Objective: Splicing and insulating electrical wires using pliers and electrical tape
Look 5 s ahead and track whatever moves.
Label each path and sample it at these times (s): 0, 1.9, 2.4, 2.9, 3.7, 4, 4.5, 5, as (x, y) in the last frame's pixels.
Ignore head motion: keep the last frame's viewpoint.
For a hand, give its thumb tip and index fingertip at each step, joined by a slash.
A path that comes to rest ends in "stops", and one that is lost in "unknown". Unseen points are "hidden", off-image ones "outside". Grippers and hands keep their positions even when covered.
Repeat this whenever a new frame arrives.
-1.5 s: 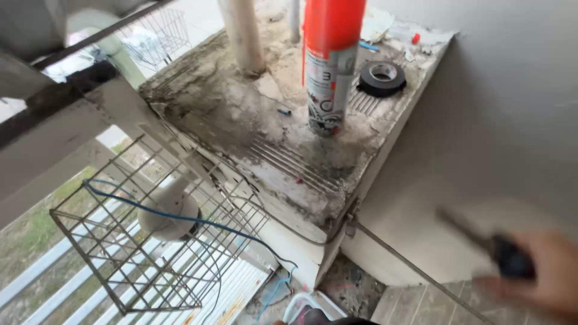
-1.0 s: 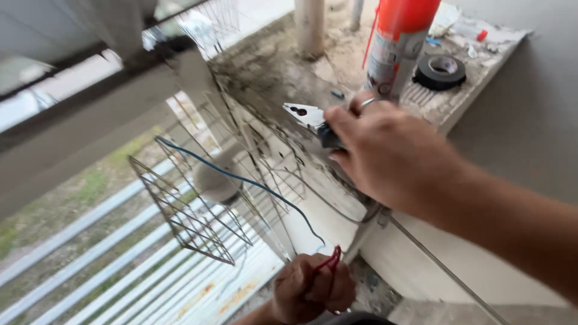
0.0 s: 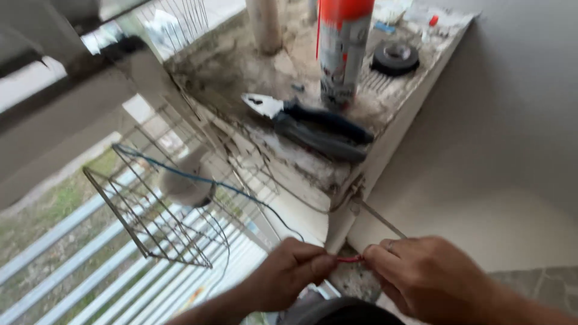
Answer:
red wire: (349, 259) outside hidden hidden (506, 256) (504, 268) (474, 255) (446, 242)
blue wire: (217, 183) outside outside outside (490, 297) (472, 283) (437, 272) hidden
left hand: (336, 263)/(323, 286) (96, 299)/(110, 315) unknown
right hand: (368, 272)/(373, 270) (317, 316)/outside (405, 253)/(384, 240) outside outside/(471, 317) outside/(480, 312) (473, 256)/(468, 228) (453, 246)/(464, 258)

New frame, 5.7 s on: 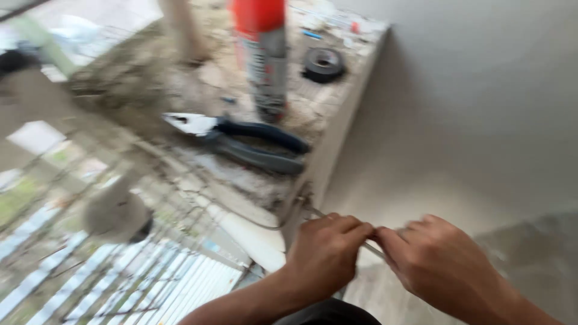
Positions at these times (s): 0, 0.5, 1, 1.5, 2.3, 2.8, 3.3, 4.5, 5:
red wire: (370, 255) (351, 264) (354, 259) (350, 279) (377, 282) (396, 307) (390, 286) hidden hidden
blue wire: hidden (323, 272) (332, 293) (328, 315) hidden hidden hidden hidden hidden
left hand: (352, 241)/(372, 237) (340, 251)/(355, 258) (345, 259)/(353, 278) (341, 289)/(346, 303) (351, 300)/(351, 323) (367, 292)/(350, 314) (365, 284)/(349, 308) (328, 278)/(321, 290) (309, 309)/(307, 310)
right hand: (378, 246)/(396, 255) (363, 249)/(361, 245) (359, 251)/(361, 248) (356, 270)/(367, 272) (393, 311)/(381, 255) (369, 287)/(389, 303) (365, 284)/(363, 276) (348, 280)/(337, 264) (314, 311)/(327, 294)

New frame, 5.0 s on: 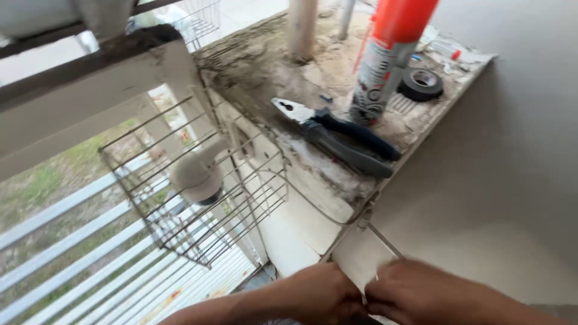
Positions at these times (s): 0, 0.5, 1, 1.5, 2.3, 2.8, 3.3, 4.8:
pliers with dark handles: (325, 129) (324, 127) (388, 194) (419, 233) outside outside outside (467, 292)
red wire: hidden hidden hidden hidden (452, 302) (487, 296) (501, 301) hidden
left hand: (355, 308)/(352, 310) outside outside (358, 316)/(344, 322) (421, 287)/(411, 310) (451, 296)/(441, 303) (469, 303)/(456, 306) (400, 278)/(391, 287)
right hand: (362, 312)/(375, 301) (336, 154)/(357, 133) (416, 230)/(385, 236) (456, 288)/(410, 266) outside outside outside (508, 316)/(506, 314)

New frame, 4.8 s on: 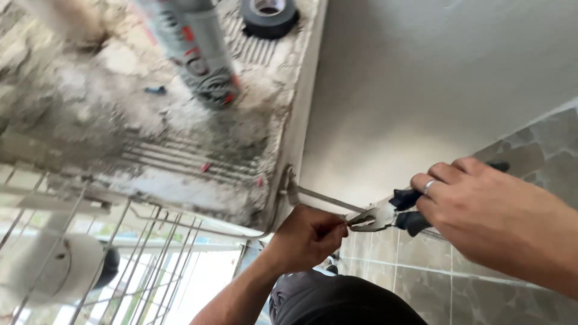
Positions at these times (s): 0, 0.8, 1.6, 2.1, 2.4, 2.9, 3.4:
pliers with dark handles: (404, 212) (416, 296) (369, 229) (379, 237) (388, 237) (423, 267) (422, 239)
red wire: hidden (372, 324) (348, 285) (352, 281) (353, 272) (355, 273) (321, 251)
left hand: (345, 230)/(341, 244) (336, 323)/(345, 316) (308, 288)/(322, 300) (309, 286)/(320, 303) (314, 278)/(323, 297) (331, 299)/(324, 296) (304, 286)/(312, 276)
right hand: (443, 214)/(440, 209) (442, 303)/(454, 311) (379, 206)/(355, 179) (387, 215)/(381, 192) (377, 237)/(404, 207) (437, 283)/(447, 274) (439, 236)/(439, 210)

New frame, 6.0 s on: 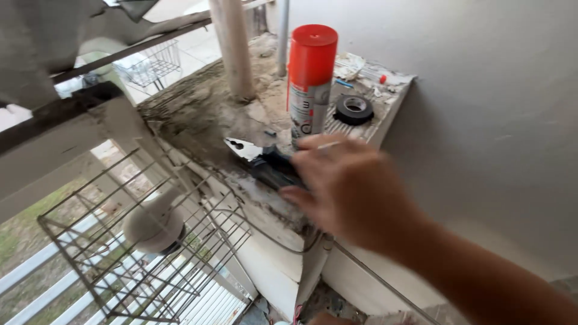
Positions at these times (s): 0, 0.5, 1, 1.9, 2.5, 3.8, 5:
roll of black electrical tape: (354, 109) (354, 109) (354, 109) (354, 109) (438, 173) outside outside
red wire: hidden (376, 283) (407, 283) (387, 255) (377, 219) (477, 265) outside
blue wire: hidden hidden (376, 314) (359, 275) (362, 259) (439, 284) outside
right hand: (289, 192)/(298, 163) (394, 302)/(384, 250) (427, 275)/(434, 271) (373, 166)/(378, 152) (467, 182)/(458, 172) outside outside

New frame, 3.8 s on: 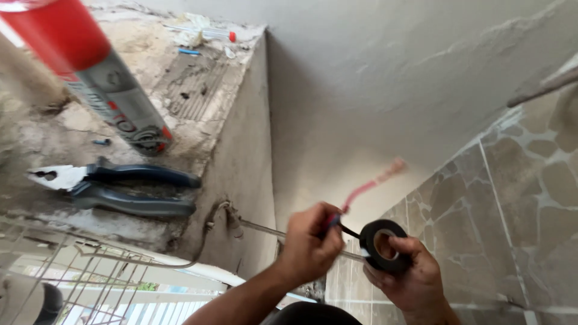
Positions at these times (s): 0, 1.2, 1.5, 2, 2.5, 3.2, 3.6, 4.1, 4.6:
roll of black electrical tape: (386, 246) (386, 295) (382, 296) (367, 291) (370, 305) (392, 279) (346, 219) (342, 259) (371, 259)
red wire: (359, 190) (416, 261) (414, 264) (407, 250) (402, 246) (398, 239) (397, 259) (391, 248) (384, 219)
blue wire: (335, 220) (381, 265) (379, 266) (372, 258) (371, 253) hidden hidden hidden hidden
left hand: (336, 226)/(343, 224) (375, 260)/(371, 236) (372, 267)/(375, 251) (371, 265)/(374, 249) (365, 255)/(365, 255) (360, 250)/(361, 248) (371, 272)/(361, 275) (360, 256)/(362, 251) (350, 229)/(355, 228)
right hand: (394, 242)/(389, 257) (382, 262)/(378, 257) (372, 269)/(372, 265) (363, 268)/(362, 267) (354, 288)/(352, 282) (377, 280)/(394, 265) (337, 218)/(350, 209) (331, 248)/(329, 244) (348, 273)/(371, 231)

